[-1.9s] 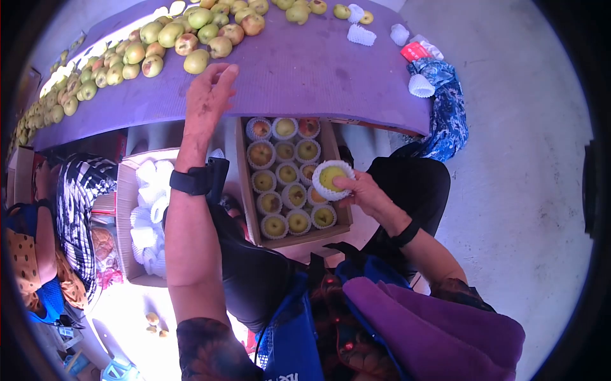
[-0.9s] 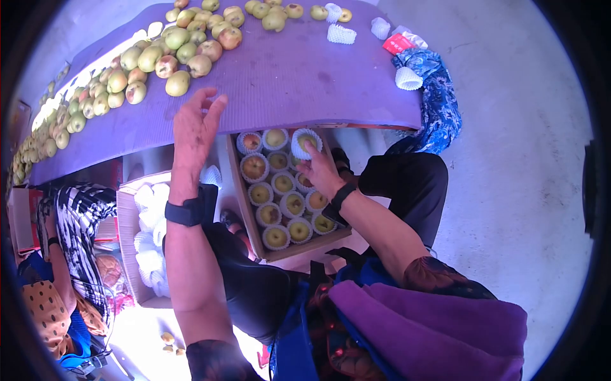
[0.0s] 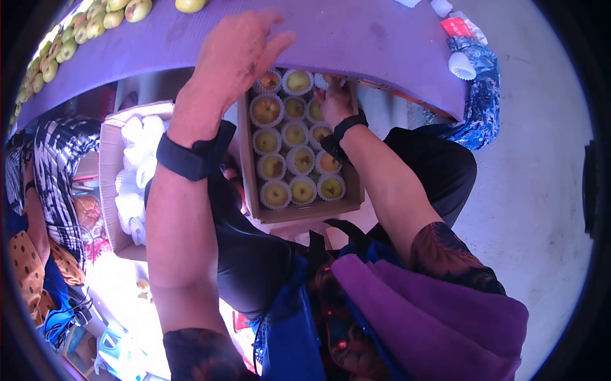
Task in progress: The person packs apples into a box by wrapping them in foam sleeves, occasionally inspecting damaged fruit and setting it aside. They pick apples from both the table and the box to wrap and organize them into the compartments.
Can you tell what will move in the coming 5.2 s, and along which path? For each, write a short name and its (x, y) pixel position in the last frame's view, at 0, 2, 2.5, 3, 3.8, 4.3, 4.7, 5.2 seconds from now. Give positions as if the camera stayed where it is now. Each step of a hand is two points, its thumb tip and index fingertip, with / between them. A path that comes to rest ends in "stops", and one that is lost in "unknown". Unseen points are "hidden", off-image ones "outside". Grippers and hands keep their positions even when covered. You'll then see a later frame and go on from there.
yellow-green apple in white foam sleeve: (325, 81) hidden hidden hidden (298, 96) (297, 98) (296, 98) (299, 92)

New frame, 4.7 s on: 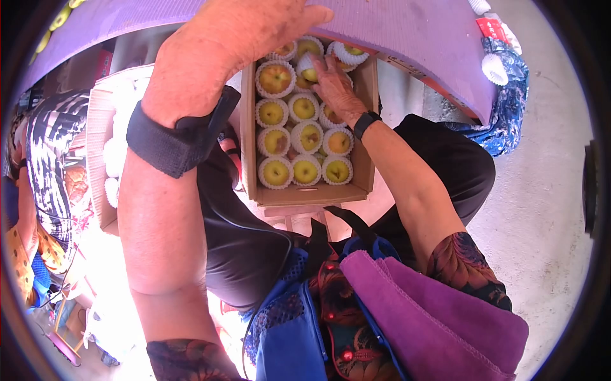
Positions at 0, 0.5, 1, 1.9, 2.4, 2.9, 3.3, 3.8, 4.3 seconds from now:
yellow-green apple in white foam sleeve: (310, 70) (314, 63) (319, 52) (316, 49) (317, 49) (317, 50) (319, 84) (330, 118) (331, 131)
left hand: (325, 11)/(305, 1) (321, 12)/outside (319, 13)/outside (324, 16)/(303, 5) (325, 18)/(301, 9) (312, 18)/(295, 3) (309, 75)/(285, 59) (327, 130)/(318, 101) (334, 145)/(321, 120)
right hand: (314, 85)/(313, 57) (311, 75)/(321, 50) (317, 46)/(318, 51) (305, 50)/(325, 48) (308, 46)/(328, 52) (304, 46)/(323, 53) (304, 91)/(323, 78) (324, 133)/(332, 104) (334, 137)/(335, 109)

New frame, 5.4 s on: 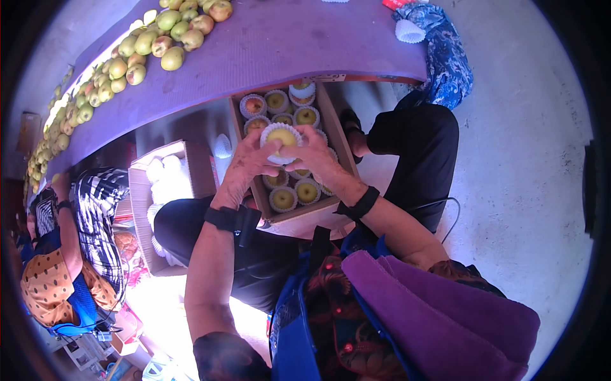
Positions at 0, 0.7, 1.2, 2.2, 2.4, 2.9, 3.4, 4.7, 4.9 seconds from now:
yellow-green apple in white foam sleeve: (281, 142) (277, 100) (272, 95) (275, 96) stops
left hand: (279, 141)/(276, 132) (237, 116)/(223, 103) (241, 115)/(234, 99) (262, 124)/(257, 105) (263, 125)/(259, 107) (254, 118)/(250, 104) (232, 96)/(227, 87) (246, 79)/(246, 70) (248, 73)/(248, 67)
right hand: (281, 152)/(289, 131) (278, 103)/(282, 104) (272, 96)/(281, 93) (274, 95)/(282, 91) (275, 98)/(283, 93) (274, 103)/(281, 101) (299, 141)/(299, 137) (301, 102)/(297, 91) (312, 53)/(309, 44)

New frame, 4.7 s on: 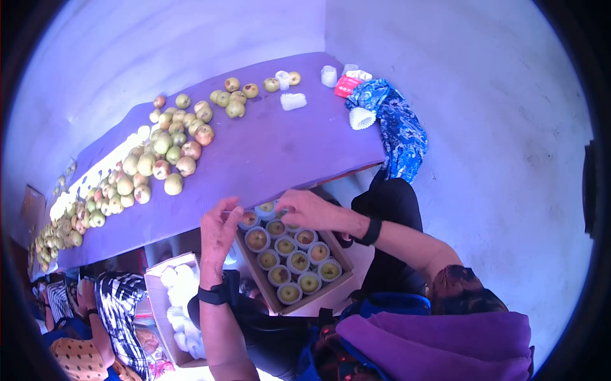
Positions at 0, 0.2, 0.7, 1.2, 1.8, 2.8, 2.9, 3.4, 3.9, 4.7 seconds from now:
white foam sleeve: (293, 101) (293, 101) (289, 97) (243, 128) (202, 184) (193, 204) (189, 205) (188, 206) (187, 207) (197, 191)
yellow apple with dark blemishes: (186, 166) (186, 166) (186, 166) (186, 166) (186, 166) (186, 166) (186, 166) (186, 166) (189, 167) (220, 154)
left hand: (239, 211)/(237, 202) (239, 204)/(238, 196) (227, 200)/(225, 193) (223, 196)/(215, 185) (212, 195)/(206, 184) (206, 206)/(199, 204) (204, 206)/(197, 205) (205, 205)/(198, 206) (204, 205)/(198, 207) (205, 194)/(196, 196)
right hand: (284, 220)/(279, 210) (284, 173)/(281, 164) (292, 119)/(291, 110) (255, 125)/(254, 124) (223, 188)/(218, 176) (205, 191)/(202, 188) (198, 187)/(197, 185) (200, 158)/(196, 146) (195, 172)/(180, 157) (219, 166)/(216, 145)

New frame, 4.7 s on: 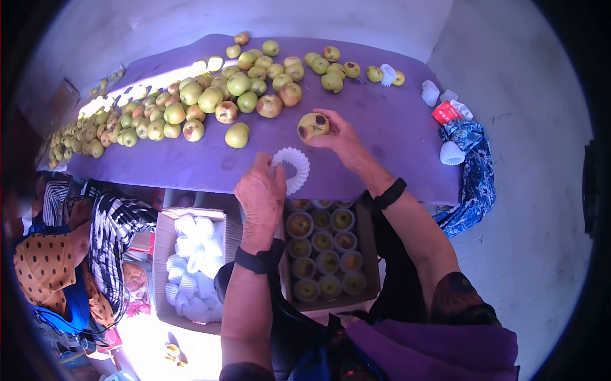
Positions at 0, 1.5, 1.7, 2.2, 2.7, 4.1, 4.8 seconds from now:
white foam sleeve: (290, 170) (318, 164) (321, 167) (321, 169) (314, 170) (317, 175) (318, 202)
yellow apple with dark blemishes: (313, 127) (325, 160) (322, 166) (315, 166) (309, 167) (314, 171) (318, 197)
left hand: (280, 166)/(269, 163) (306, 155)/(300, 154) (319, 163)/(304, 155) (313, 162)/(296, 148) (307, 163)/(292, 156) (313, 166)/(298, 154) (320, 190)/(309, 175)
right hand: (310, 142)/(312, 115) (326, 182)/(320, 144) (328, 186)/(317, 146) (334, 170)/(319, 146) (326, 172)/(318, 150) (314, 180)/(312, 151) (319, 202)/(320, 175)

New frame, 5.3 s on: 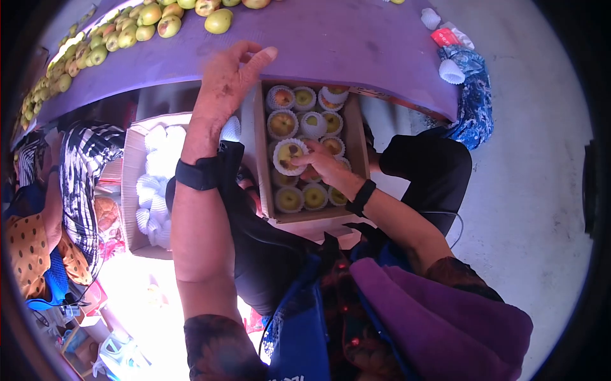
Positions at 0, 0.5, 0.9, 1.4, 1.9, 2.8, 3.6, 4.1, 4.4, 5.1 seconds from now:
yellow-green apple in white foam sleeve: (313, 125) (313, 125) (313, 125) (313, 125) (313, 125) (311, 126) (316, 127) (327, 132) (321, 125) (332, 111)
left hand: (272, 50)/(258, 50) (286, 61)/(268, 51) (295, 65)/(280, 53) (294, 74)/(280, 61) (291, 73)/(278, 58) (298, 76)/(287, 61) (291, 85)/(292, 75) (310, 148)/(321, 104) (319, 140)/(320, 103) (334, 107)/(325, 95)
right hand: (293, 159)/(295, 148) (284, 160)/(288, 149) (282, 162)/(286, 147) (283, 163)/(286, 146) (296, 159)/(305, 139) (310, 140)/(312, 115) (316, 136)/(317, 116) (349, 121)/(314, 117) (342, 108)/(307, 118) (345, 105)/(328, 99)

